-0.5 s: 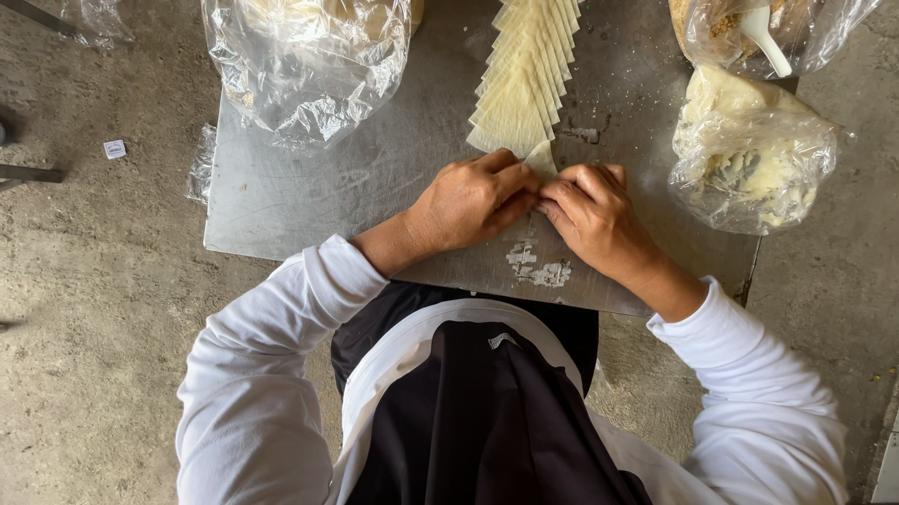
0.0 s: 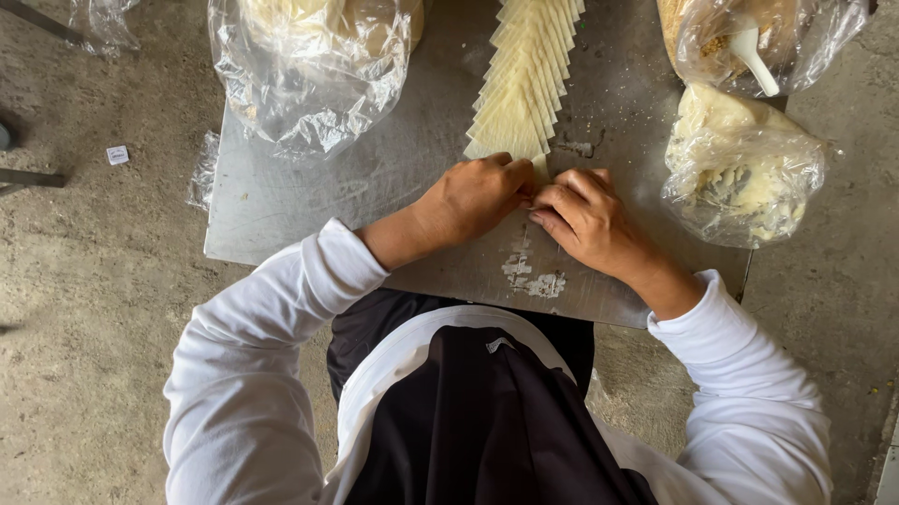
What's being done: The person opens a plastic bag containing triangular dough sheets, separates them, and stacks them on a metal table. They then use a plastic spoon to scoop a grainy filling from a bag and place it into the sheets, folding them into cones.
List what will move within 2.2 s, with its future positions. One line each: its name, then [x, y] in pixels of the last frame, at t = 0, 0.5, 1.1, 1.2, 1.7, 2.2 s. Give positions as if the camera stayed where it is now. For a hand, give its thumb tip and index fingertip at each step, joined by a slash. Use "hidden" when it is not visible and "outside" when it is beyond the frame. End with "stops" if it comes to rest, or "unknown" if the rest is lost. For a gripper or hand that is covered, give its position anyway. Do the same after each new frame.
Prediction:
left hand: [528, 199]/[522, 185] [522, 192]/[519, 179] [519, 188]/[515, 170] [520, 191]/[516, 170] [520, 198]/[522, 179] [523, 182]/[521, 164]
right hand: [532, 219]/[541, 205] [533, 205]/[538, 187] [537, 195]/[544, 182] [537, 195]/[543, 186] [535, 211]/[538, 195] [544, 204]/[542, 174]

